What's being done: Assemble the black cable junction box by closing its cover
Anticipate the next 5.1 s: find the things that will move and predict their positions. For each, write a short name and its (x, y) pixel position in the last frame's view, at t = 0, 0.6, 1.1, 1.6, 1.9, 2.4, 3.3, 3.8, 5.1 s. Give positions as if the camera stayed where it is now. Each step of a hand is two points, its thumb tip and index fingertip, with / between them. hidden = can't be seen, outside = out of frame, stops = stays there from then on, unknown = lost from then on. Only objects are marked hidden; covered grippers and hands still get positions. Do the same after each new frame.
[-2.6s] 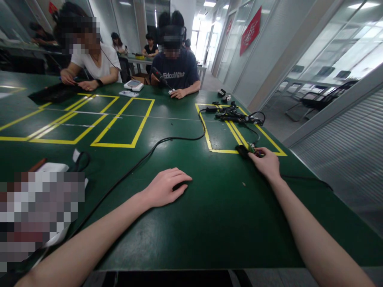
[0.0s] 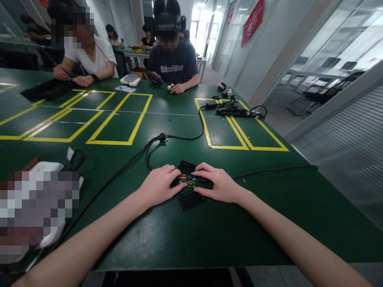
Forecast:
green circuit board with black power cable: (187, 181) (187, 177) (187, 175) (189, 172) (189, 171) (189, 170) (189, 186) (187, 180) (188, 183)
black junction box base: (191, 200) (191, 193) (189, 189) stops
black junction box cover: (187, 167) (187, 165) (184, 163) (186, 158) stops
left hand: (183, 183)/(178, 179) (180, 178)/(183, 172) (180, 175)/(182, 168) (176, 171)/(178, 170) (176, 171)/(173, 171) (175, 169)/(173, 170) (171, 182)/(169, 185) (171, 178)/(168, 181) (173, 181)/(175, 184)
right hand: (195, 189)/(190, 177) (195, 184)/(188, 173) (195, 182)/(186, 169) (201, 173)/(199, 170) (199, 173)/(197, 170) (201, 171)/(199, 171) (201, 183)/(203, 185) (198, 188)/(200, 180) (201, 182)/(200, 184)

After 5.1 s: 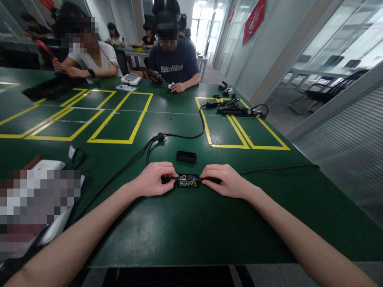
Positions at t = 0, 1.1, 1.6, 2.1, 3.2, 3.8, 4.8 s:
black junction box base: (189, 185) (189, 185) (189, 185) (189, 185) (187, 182) (187, 184) (192, 173)
black junction box cover: (187, 156) (189, 168) (188, 169) (188, 170) (186, 176) (187, 180) (191, 169)
left hand: (173, 180)/(175, 183) (177, 179)/(180, 172) (177, 180)/(184, 162) (177, 179)/(182, 168) (179, 183)/(181, 176) (185, 187)/(181, 183) (188, 175)/(192, 160)
right hand: (202, 181)/(200, 183) (198, 172)/(193, 165) (198, 173)/(192, 164) (199, 174)/(190, 163) (192, 186)/(185, 171) (191, 188)/(187, 179) (195, 172)/(190, 162)

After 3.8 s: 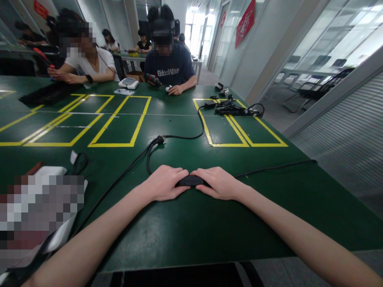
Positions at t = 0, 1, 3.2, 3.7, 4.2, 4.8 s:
green circuit board with black power cable: (192, 182) (192, 182) (192, 182) (192, 182) (221, 166) (261, 145)
black junction box base: (190, 184) (194, 174) hidden (262, 146) (266, 146) (263, 147)
black junction box cover: (190, 179) (194, 168) hidden (271, 140) (269, 141) hidden
left hand: (189, 187)/(184, 184) (191, 175)/(195, 160) (187, 180)/(190, 178) stops
right hand: (194, 188)/(190, 179) (197, 172)/(192, 162) unknown

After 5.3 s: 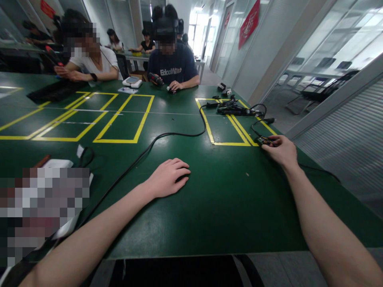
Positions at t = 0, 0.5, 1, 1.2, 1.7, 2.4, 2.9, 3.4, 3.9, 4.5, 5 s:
green circuit board with black power cable: (266, 141) (256, 144) (248, 146) (216, 159) (200, 183) (199, 171) (200, 167) (203, 168) (195, 173) (193, 172) (191, 173)
black junction box base: (263, 144) (252, 147) (241, 149) (212, 164) (200, 192) (200, 179) (203, 181) (203, 181) (203, 181) (198, 185) (191, 185)
black junction box cover: hidden hidden hidden hidden (196, 172) (198, 163) (195, 160) stops
left hand: (188, 178)/(191, 176) (188, 178)/(191, 175) (188, 178)/(190, 176) (188, 176)/(193, 169) (189, 186)/(184, 173) (173, 176)/(164, 176) (173, 174)/(165, 175) (177, 179)/(184, 171) (180, 176)/(183, 171) (179, 173)/(183, 167) (182, 174)/(184, 171)

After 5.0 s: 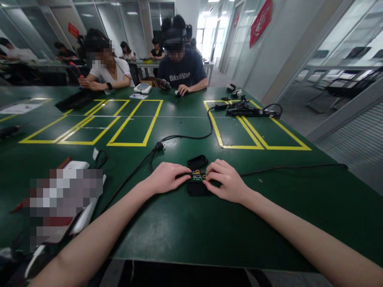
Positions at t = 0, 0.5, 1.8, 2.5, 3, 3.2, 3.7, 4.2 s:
green circuit board with black power cable: (199, 176) (200, 175) (197, 185) stops
black junction box cover: (197, 162) (197, 162) (197, 162) (197, 162) (197, 162) (197, 162) (198, 169) (196, 174)
left hand: (190, 177)/(191, 174) (186, 173)/(188, 173) (188, 191)/(189, 182) (183, 181)/(183, 181) (184, 177)/(180, 183) (183, 178)/(180, 183) (189, 171)/(188, 171) (186, 175)/(187, 173)
right hand: (203, 179)/(208, 184) (214, 174)/(210, 174) (209, 185)/(207, 186) (207, 189)/(209, 184) (205, 190)/(209, 186) (205, 176)/(205, 178) (205, 173)/(200, 170) (205, 177)/(196, 173)

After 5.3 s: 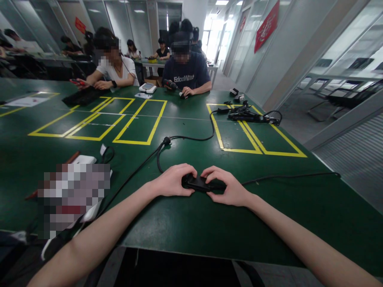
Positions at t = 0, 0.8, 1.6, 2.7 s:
left hand: (191, 191)/(195, 180) (187, 184)/(189, 177) (188, 182)/(194, 176) (200, 190)/(196, 181)
right hand: (208, 192)/(206, 186) (197, 189)/(194, 175) (199, 183)/(194, 175) (204, 194)/(200, 183)

